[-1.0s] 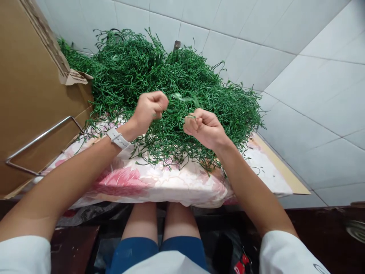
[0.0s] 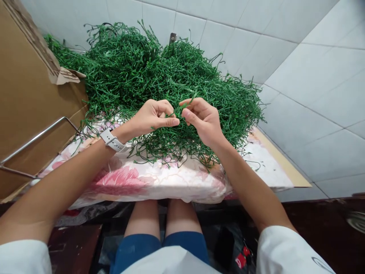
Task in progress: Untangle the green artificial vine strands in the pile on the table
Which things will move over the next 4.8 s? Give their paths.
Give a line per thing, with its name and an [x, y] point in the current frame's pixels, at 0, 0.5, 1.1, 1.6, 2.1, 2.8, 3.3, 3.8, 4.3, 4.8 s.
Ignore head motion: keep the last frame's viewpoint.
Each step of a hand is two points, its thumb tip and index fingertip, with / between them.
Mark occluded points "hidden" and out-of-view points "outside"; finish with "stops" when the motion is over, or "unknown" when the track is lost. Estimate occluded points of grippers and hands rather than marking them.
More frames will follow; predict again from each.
small tangle of green vine strands: [177, 113] [186, 105] [180, 99] [171, 111] [176, 113] [174, 112] [172, 117] [162, 111] [169, 118] [153, 119]
left hand: [184, 125]/[169, 123] [181, 123]/[175, 107] [176, 107]/[170, 106] [179, 106]/[172, 103] [178, 101]/[171, 110] [181, 103]/[172, 110] [175, 101]/[167, 112] [163, 85]/[161, 100] [173, 93]/[167, 108] [175, 99]/[163, 114]
right hand: [183, 111]/[183, 109] [190, 103]/[192, 107] [202, 96]/[202, 95] [174, 121]/[177, 112] [182, 112]/[184, 109] [189, 112]/[190, 111] [188, 118]/[190, 123] [193, 102]/[187, 101] [174, 124]/[178, 123] [184, 144]/[187, 145]

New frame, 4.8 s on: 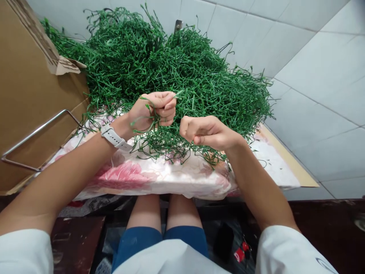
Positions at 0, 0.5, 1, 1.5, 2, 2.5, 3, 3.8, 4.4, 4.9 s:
small tangle of green vine strands: [157, 113] [168, 105] [171, 115] [178, 117] [167, 96] [189, 109] [168, 95] [164, 86] [165, 91] [178, 96]
left hand: [181, 91]/[167, 108] [167, 81]/[167, 95] [178, 89]/[174, 105] [186, 113]/[172, 117] [169, 79]/[169, 97] [198, 117]/[184, 126] [177, 81]/[161, 105] [169, 88]/[171, 90] [170, 82]/[172, 88] [183, 93]/[183, 92]
right hand: [191, 140]/[193, 141] [183, 117]/[184, 105] [176, 126]/[174, 122] [180, 129]/[182, 133] [206, 96]/[207, 103] [201, 101]/[200, 102] [232, 86]/[228, 90] [207, 94]/[209, 87] [192, 105]/[194, 97] [198, 105]/[196, 104]

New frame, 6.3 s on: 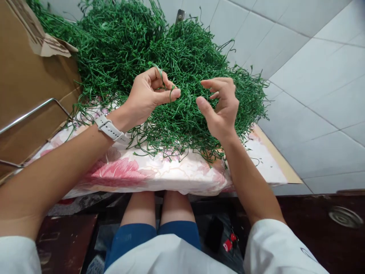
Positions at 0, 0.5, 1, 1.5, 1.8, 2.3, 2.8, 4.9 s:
small tangle of green vine strands: [167, 85] [177, 94] [182, 99] [169, 79] [170, 76] [193, 96] outside hidden
left hand: [184, 95]/[166, 87] [182, 85]/[172, 88] [187, 88]/[183, 99] [179, 79]/[177, 87] [173, 72]/[181, 85] [196, 106]/[189, 121] [189, 99]/[193, 78] [133, 89]/[135, 89]
right hand: [198, 102]/[199, 87] [190, 103]/[188, 105] [203, 93]/[199, 109] [263, 72]/[221, 96] [263, 72]/[209, 94] [200, 95]/[204, 81] outside [137, 35]/[151, 29]

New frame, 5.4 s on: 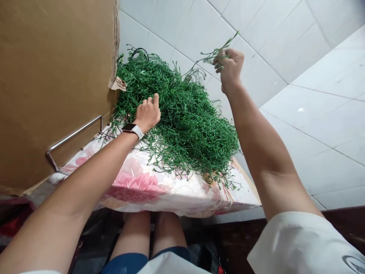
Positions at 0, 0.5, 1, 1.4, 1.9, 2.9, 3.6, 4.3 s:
small bunch of budded green vine strands: [214, 56] [220, 73] [214, 119] [201, 122] [203, 132] [195, 134] [201, 134] [195, 137]
left hand: [160, 109]/[157, 96] [169, 97]/[168, 92] [198, 115]/[196, 116] [193, 122]/[189, 124] [198, 132]/[197, 135] [197, 132]/[194, 135] [202, 135]/[196, 142] [201, 134]/[194, 139]
right hand: [218, 42]/[217, 60] [217, 63]/[223, 68] [212, 110]/[215, 107] [206, 122]/[206, 121] [218, 122]/[214, 134] [216, 121]/[216, 123] [211, 124]/[207, 121] [223, 119]/[225, 118]

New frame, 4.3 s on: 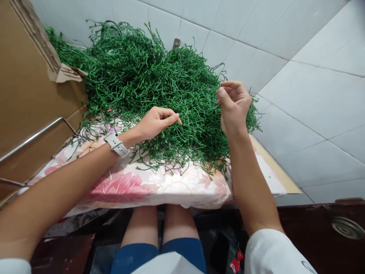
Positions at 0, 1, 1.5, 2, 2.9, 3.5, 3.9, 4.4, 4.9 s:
small bunch of budded green vine strands: [179, 123] [185, 122] [184, 116] [172, 108] [177, 115] [177, 121] [172, 116] [174, 129] [162, 122]
left hand: [183, 118]/[179, 126] [188, 125]/[179, 124] [183, 116]/[175, 119] [172, 105]/[169, 109] [179, 110]/[173, 116] [185, 120]/[173, 124] [178, 110]/[171, 116] [183, 124]/[168, 127] [181, 107]/[168, 115]
right hand: [217, 90]/[220, 88] [186, 108]/[188, 120] [194, 104]/[196, 117] [241, 80]/[233, 97] [175, 122]/[180, 121] [214, 95]/[218, 102] [198, 101]/[194, 103] [176, 131]/[181, 134] [202, 96]/[199, 94]

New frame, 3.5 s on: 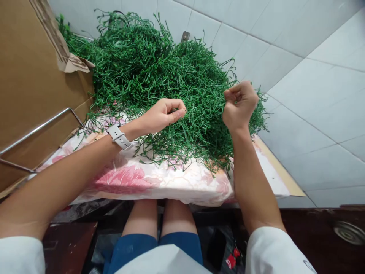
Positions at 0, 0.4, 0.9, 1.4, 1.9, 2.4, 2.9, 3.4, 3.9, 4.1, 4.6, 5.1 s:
small bunch of budded green vine strands: [184, 116] [178, 111] [179, 124] [168, 116] [175, 113] [179, 120] [183, 122] [176, 117] [184, 117] [185, 116] [178, 118] [178, 113]
left hand: [191, 115]/[179, 119] [185, 105]/[177, 111] [190, 119]/[174, 122] [188, 101]/[175, 109] [188, 100]/[177, 107] [193, 112]/[179, 118] [194, 110]/[183, 121] [191, 106]/[180, 103] [188, 100]/[185, 108] [192, 107]/[185, 111] [186, 99]/[181, 106] [193, 95]/[180, 102]
right hand: [222, 91]/[227, 99] [206, 96]/[202, 98] [181, 126]/[186, 130] [211, 91]/[208, 88] [184, 116]/[182, 101] [198, 101]/[192, 115] [207, 93]/[201, 110] [195, 101]/[193, 100] [193, 100]/[195, 107] [192, 100]/[193, 104] [191, 104]/[190, 113] [198, 108]/[198, 118]

